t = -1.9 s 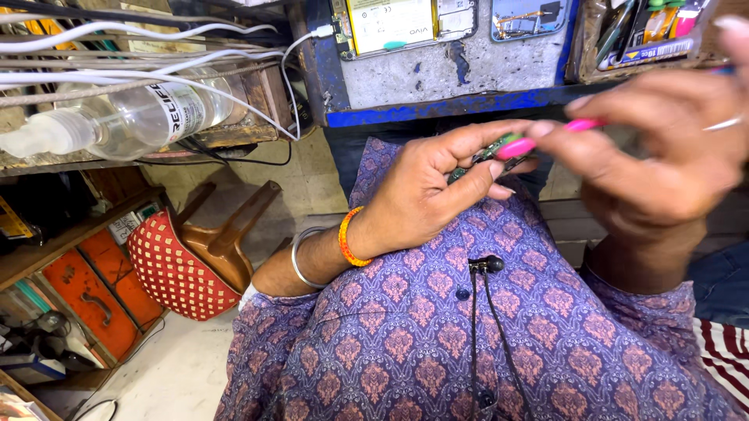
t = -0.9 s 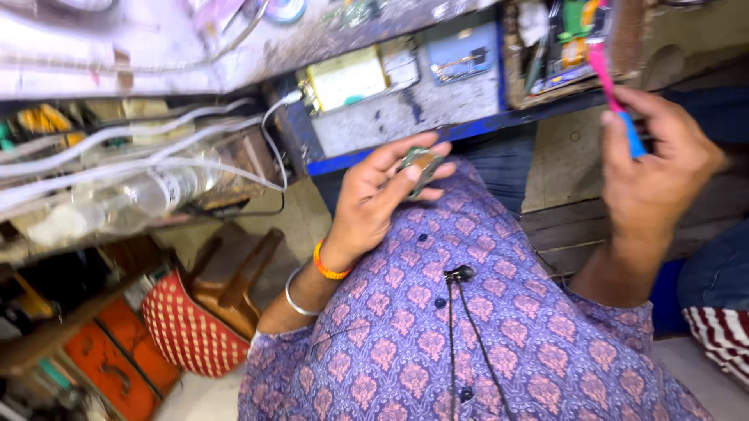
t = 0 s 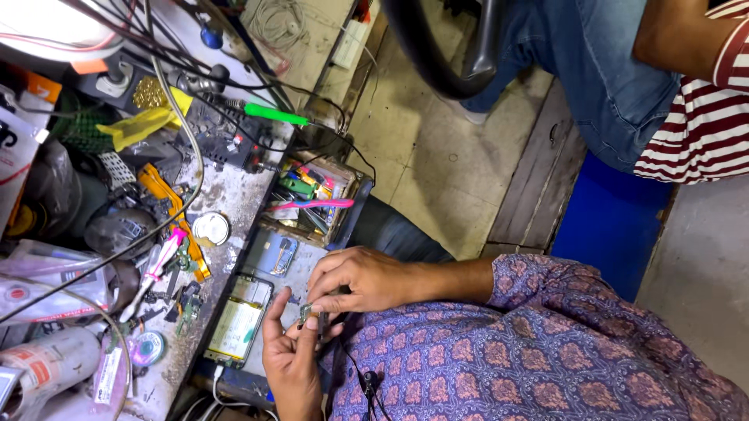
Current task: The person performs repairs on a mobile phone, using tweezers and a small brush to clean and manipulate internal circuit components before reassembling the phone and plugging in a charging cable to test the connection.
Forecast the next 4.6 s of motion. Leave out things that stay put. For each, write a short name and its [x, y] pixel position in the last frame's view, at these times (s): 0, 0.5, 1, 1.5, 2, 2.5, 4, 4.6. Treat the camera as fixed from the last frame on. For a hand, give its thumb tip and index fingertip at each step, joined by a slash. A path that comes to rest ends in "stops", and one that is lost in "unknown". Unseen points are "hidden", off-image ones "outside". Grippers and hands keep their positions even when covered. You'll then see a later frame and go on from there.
green phone circuit board: [311, 316] [311, 309] [310, 317] [300, 322] [283, 318] [280, 328] [281, 314] [288, 327]
left hand: [310, 319]/[289, 295] [305, 317]/[306, 310] [305, 321]/[305, 316] [291, 330]/[290, 322] [277, 321]/[276, 316] [281, 325]/[280, 321] [280, 314]/[277, 309] [285, 330]/[280, 322]
right hand: [320, 312]/[315, 304] [317, 305]/[321, 299] [318, 314]/[320, 306] [340, 308]/[332, 303] outside [335, 410]/outside [370, 308]/[322, 238] [370, 278]/[331, 239]

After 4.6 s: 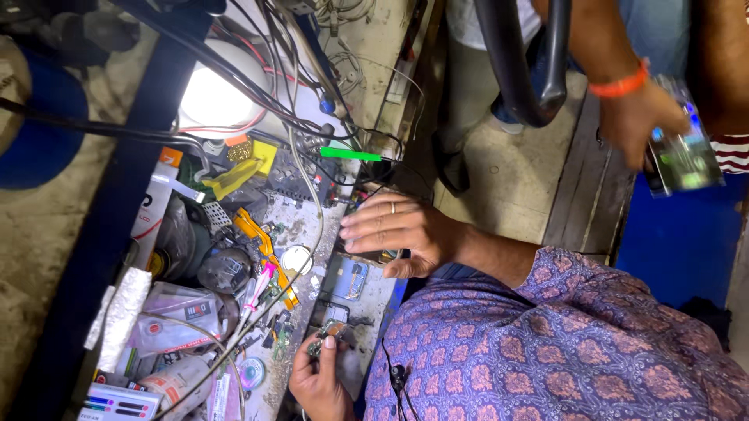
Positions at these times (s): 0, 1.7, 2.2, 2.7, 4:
green phone circuit board: [331, 337] [355, 356] [325, 335] [244, 342] [240, 332]
black smartphone with cracked screen: hidden [530, 97] [530, 97] [478, 140] [376, 255]
left hand: [329, 339]/[324, 333] [363, 353]/[352, 346] [329, 337]/[314, 331] [245, 344]/[219, 346] [300, 360]/[316, 302]
right hand: [388, 277]/[353, 248] [532, 62]/[583, 15] unknown

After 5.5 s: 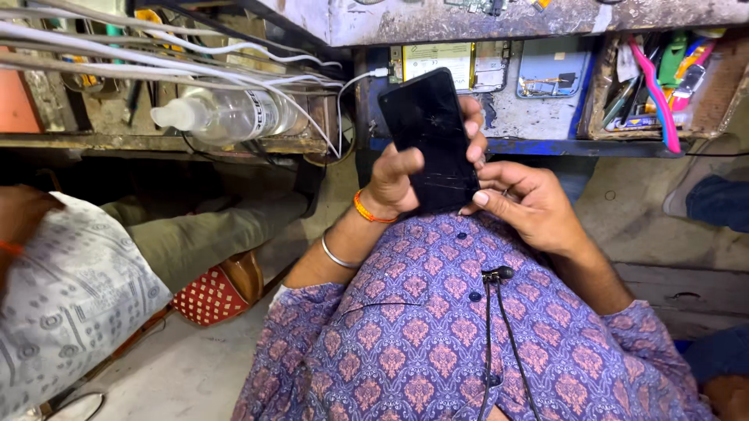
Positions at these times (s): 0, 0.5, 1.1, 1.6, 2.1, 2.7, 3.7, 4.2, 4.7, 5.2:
black smartphone with cracked screen: [429, 143] [450, 136] [454, 133] stops
left hand: [413, 157]/[469, 113] [395, 124]/[494, 110] [394, 113]/[501, 103] [396, 104]/[505, 105] [395, 85]/[513, 106] [395, 83]/[513, 98] [398, 81]/[500, 111] stops

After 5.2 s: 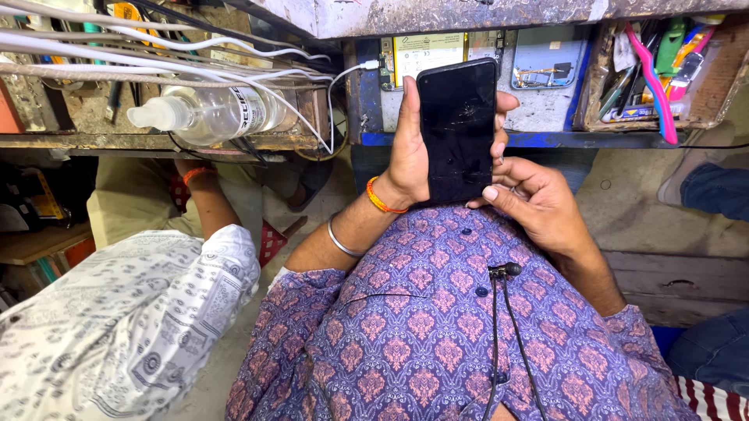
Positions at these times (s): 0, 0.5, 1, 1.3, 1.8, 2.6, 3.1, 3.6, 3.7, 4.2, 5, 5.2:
black smartphone with cracked screen: [458, 132] [465, 137] [465, 142] [469, 139] [511, 135] [581, 117] [533, 155] [526, 159] [524, 159] [531, 159] [561, 143] [562, 135]
left hand: [400, 79]/[506, 108] [405, 85]/[514, 114] [407, 93]/[511, 118] [414, 96]/[513, 114] [484, 115]/[497, 84] [526, 143]/[548, 108] [497, 115]/[512, 93] [487, 123]/[498, 101] [486, 123]/[496, 102] [493, 125]/[505, 104] [491, 123]/[491, 72] [431, 91]/[436, 24]
right hand: [487, 193]/[474, 176] [489, 191]/[476, 174] [486, 191]/[474, 179] [489, 188]/[476, 177] [515, 162]/[485, 146] [529, 173]/[546, 100] [595, 150]/[481, 150] [584, 155]/[478, 153] [583, 154]/[478, 154] [585, 152]/[481, 157] [581, 171]/[521, 123] [533, 175]/[527, 118]

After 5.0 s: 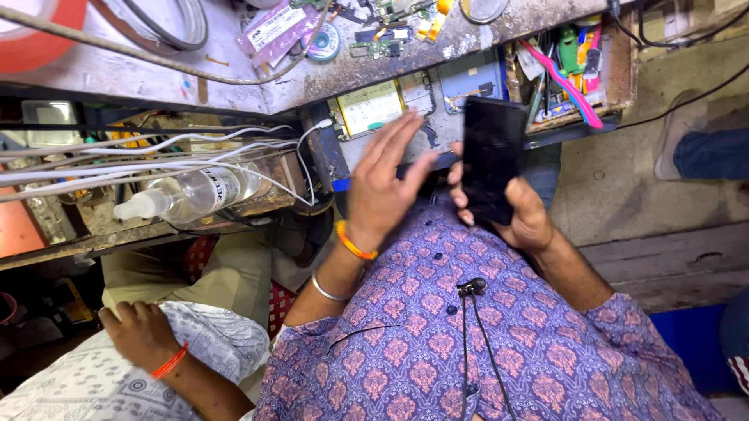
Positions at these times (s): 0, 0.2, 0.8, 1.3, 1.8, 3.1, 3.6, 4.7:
black smartphone with cracked screen: [491, 160] [497, 152] [462, 161] [466, 161] [455, 168] [417, 189] [429, 180] [495, 172]
opened phone with exposed battery: [382, 105] [383, 98] [382, 119] [341, 164] [304, 216] [373, 97] stops
left hand: [427, 156]/[413, 116] [379, 137]/[365, 86] [379, 153]/[359, 106] [347, 204]/[305, 174] [322, 243]/[280, 238] [365, 122]/[354, 97] [364, 145]/[353, 127] [405, 141]/[405, 121]
right hand: [510, 182]/[458, 149] [479, 192]/[466, 143] [451, 196]/[452, 150] [454, 193]/[450, 157] [443, 195]/[432, 164] [425, 208]/[423, 191] [436, 203]/[426, 179] [482, 185]/[464, 165]

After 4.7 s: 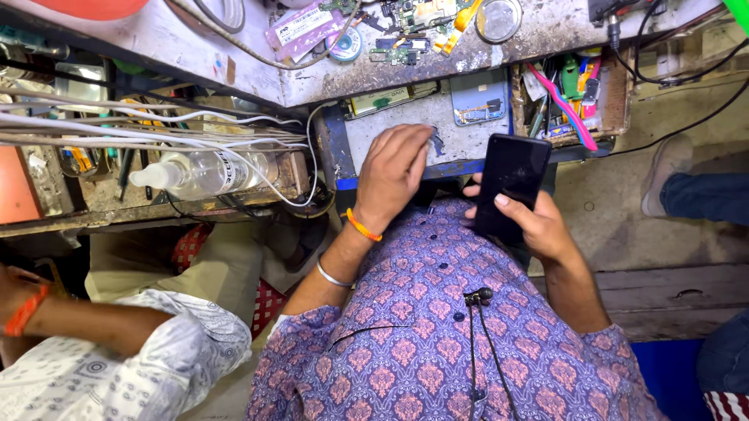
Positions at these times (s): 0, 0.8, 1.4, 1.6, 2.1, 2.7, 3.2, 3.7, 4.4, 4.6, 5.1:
black smartphone with cracked screen: [510, 187] [495, 179] [484, 146] [492, 138] [514, 118] [526, 143] [534, 145] [538, 132] [544, 129] [546, 134] [540, 139]
left hand: [427, 150]/[430, 130] [465, 156]/[522, 150] [454, 105]/[526, 124] [465, 82]/[540, 119] [490, 55]/[570, 99] [511, 75]/[580, 134] [524, 74]/[592, 135] [518, 63]/[595, 112] [510, 54]/[604, 105] [518, 59]/[607, 112] [514, 63]/[603, 114]
right hand: [498, 198]/[479, 178] [529, 161]/[483, 152] [480, 212]/[471, 196] [484, 205]/[476, 193] [508, 212]/[498, 200] [532, 160]/[550, 141] [546, 167]/[559, 153] [514, 203]/[577, 189] [573, 158]/[571, 148] [573, 218]/[534, 221] [571, 222]/[547, 224]

